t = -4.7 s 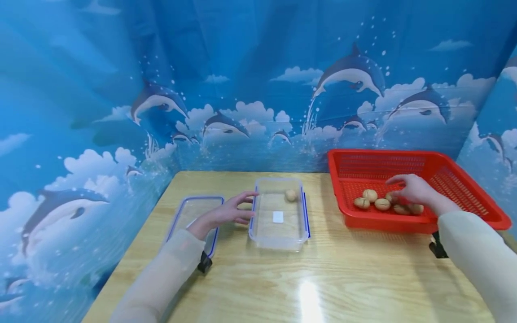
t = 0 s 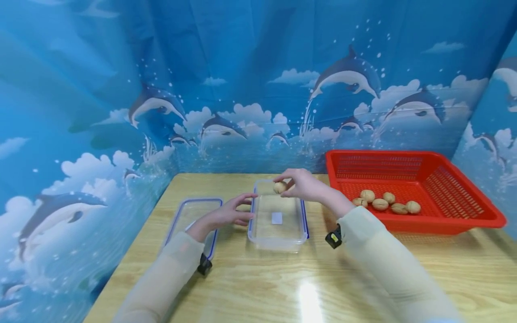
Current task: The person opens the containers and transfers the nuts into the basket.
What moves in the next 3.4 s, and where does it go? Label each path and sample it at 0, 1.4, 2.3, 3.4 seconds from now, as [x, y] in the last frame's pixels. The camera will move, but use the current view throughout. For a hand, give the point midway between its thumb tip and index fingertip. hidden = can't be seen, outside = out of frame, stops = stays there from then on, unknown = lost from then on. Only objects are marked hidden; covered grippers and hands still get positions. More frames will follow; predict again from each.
pale round walnut: [279, 188] [397, 178] [404, 190] [401, 199]
right hand: [277, 190] [393, 180] [403, 192] [401, 196]

